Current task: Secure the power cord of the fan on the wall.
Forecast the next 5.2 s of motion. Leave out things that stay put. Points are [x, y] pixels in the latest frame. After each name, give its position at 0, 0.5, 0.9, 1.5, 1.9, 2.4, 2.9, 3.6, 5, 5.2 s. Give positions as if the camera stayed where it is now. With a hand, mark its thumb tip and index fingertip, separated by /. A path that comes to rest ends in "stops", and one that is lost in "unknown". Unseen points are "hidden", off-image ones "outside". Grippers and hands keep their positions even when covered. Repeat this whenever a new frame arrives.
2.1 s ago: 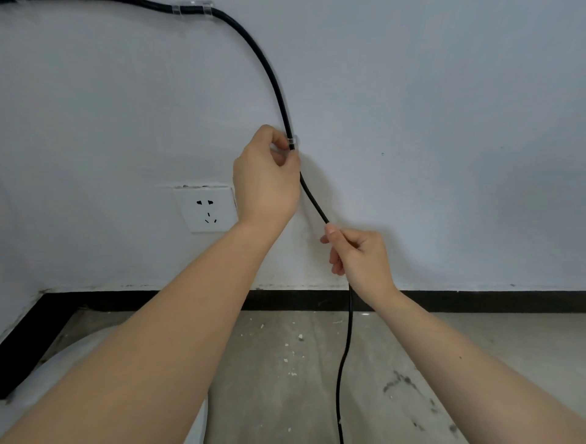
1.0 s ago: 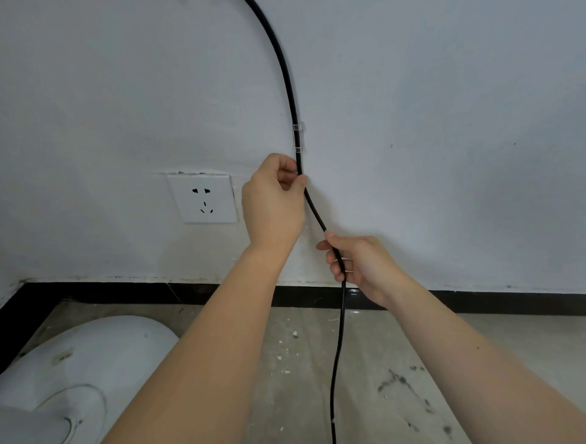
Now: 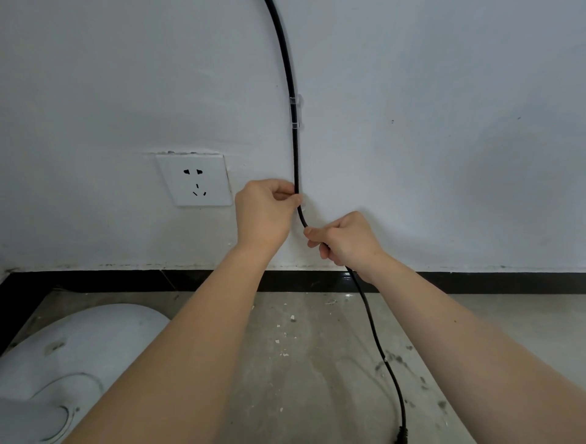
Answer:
black power cord with plug: [301, 215] [302, 220] [303, 221] [311, 221] [314, 221] [309, 222] [303, 228] [303, 237] [294, 239] [291, 234]
left hand: [299, 193]/[297, 188] [295, 198]/[295, 196] [296, 203]/[296, 204] [308, 200]/[301, 206] [305, 202]/[305, 208] [300, 214]/[300, 210] [299, 216]/[301, 212] [307, 204]/[302, 205] [221, 276]/[219, 282] [206, 261]/[200, 282]
right hand: [305, 227]/[310, 245] [323, 236]/[323, 252] [318, 231]/[317, 246] [323, 225]/[321, 241] [325, 225]/[323, 241] [318, 226]/[319, 248] [306, 232]/[298, 253] [297, 256]/[297, 252] [285, 256]/[284, 271] [250, 256]/[249, 244]

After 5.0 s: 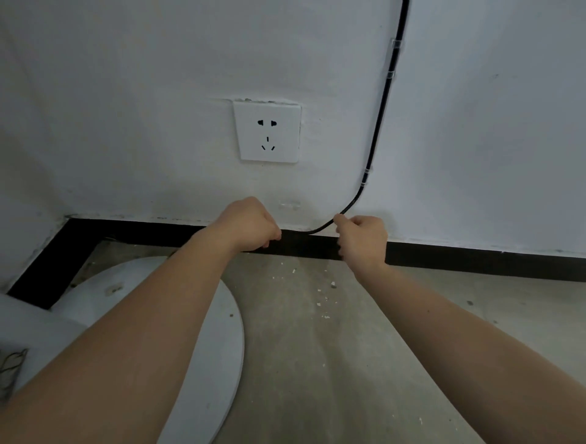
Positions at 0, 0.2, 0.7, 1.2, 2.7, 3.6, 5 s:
left hand: [278, 234]/[274, 240] [263, 218]/[262, 236] [266, 200]/[269, 196] [269, 198]/[267, 204] [262, 193]/[265, 192] [279, 202]/[276, 204] [281, 199]/[274, 204]
right hand: [340, 219]/[339, 234] [308, 216]/[305, 204] [294, 209]/[295, 214] [293, 208]/[297, 213] [299, 202]/[290, 210] [296, 204]/[291, 213] [297, 206]/[297, 214]

